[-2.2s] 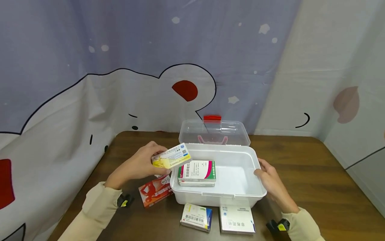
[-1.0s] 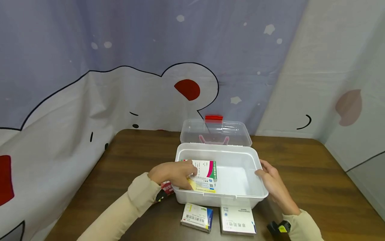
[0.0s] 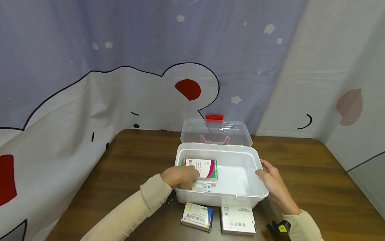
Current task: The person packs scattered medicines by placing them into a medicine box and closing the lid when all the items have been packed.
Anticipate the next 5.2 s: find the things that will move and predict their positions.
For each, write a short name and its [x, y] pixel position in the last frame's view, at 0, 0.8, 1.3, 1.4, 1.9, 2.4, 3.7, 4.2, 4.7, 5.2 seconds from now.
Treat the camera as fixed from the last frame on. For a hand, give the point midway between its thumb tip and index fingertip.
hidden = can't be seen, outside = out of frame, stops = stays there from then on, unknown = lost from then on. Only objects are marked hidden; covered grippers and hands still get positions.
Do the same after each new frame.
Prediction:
red medicine carton: [165, 188] [165, 188] [165, 188] [165, 188] [165, 188] [165, 188] [160, 188] [160, 188] [159, 190] [156, 176]
left hand: [190, 182] [191, 181] [196, 183] [196, 183] [199, 182] [193, 167] [157, 187] [159, 189] [157, 190] [153, 178]

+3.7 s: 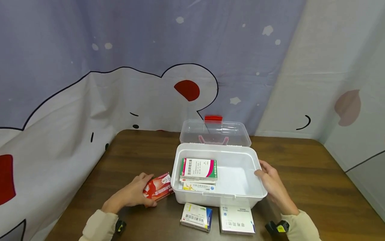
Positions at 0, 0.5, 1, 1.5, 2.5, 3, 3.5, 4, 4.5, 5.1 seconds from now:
red medicine carton: [159, 188] [159, 188] [158, 190] [154, 176] [163, 160] [189, 161] [211, 165] [214, 169] [228, 166] [234, 173]
left hand: [156, 187] [158, 190] [157, 190] [152, 178] [160, 161] [184, 163] [205, 167] [208, 169] [220, 167] [226, 173]

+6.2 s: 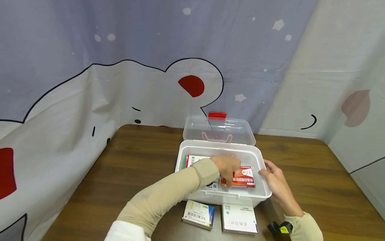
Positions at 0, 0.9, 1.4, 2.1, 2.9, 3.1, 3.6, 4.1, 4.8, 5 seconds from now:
large white medicine carton: [239, 218] [239, 218] [239, 218] [239, 218] [239, 218] [239, 218] [245, 223] [245, 231] [240, 232] [240, 231]
left hand: [232, 178] [230, 177] [240, 172] [243, 182] [247, 226] [239, 227] [234, 216] [239, 221] [226, 225] [226, 229]

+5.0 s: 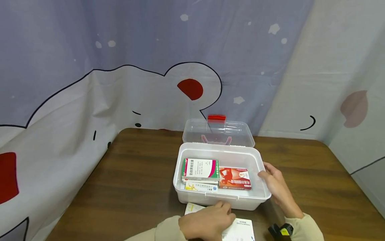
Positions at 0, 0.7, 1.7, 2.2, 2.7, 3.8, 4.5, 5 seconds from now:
large white medicine carton: [239, 231] [242, 212] [237, 181] [237, 175] [237, 187] [237, 189] stops
left hand: [227, 231] [234, 209] [225, 182] [228, 175] [225, 187] [224, 188] [226, 189] [228, 186]

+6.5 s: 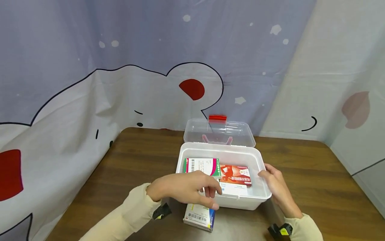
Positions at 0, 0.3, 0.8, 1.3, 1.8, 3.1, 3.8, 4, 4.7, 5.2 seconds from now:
small white medicine carton with blue end: [199, 217] [199, 217] [203, 220] [204, 226] [209, 230] [224, 180] [237, 165] [237, 166] [240, 170] [242, 171]
left hand: [217, 200] [212, 214] [200, 223] [200, 225] [206, 229] [221, 179] [231, 165] [233, 166] [235, 170] [234, 170]

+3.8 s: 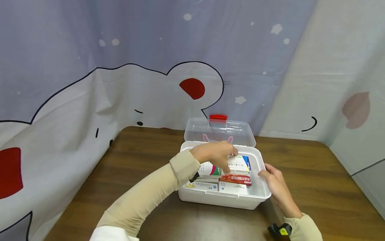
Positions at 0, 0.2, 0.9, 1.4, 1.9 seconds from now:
small white medicine carton with blue end: [237, 165] [238, 166] [240, 169] [242, 171] [237, 169]
left hand: [232, 164] [233, 165] [235, 170] [234, 170] [229, 153]

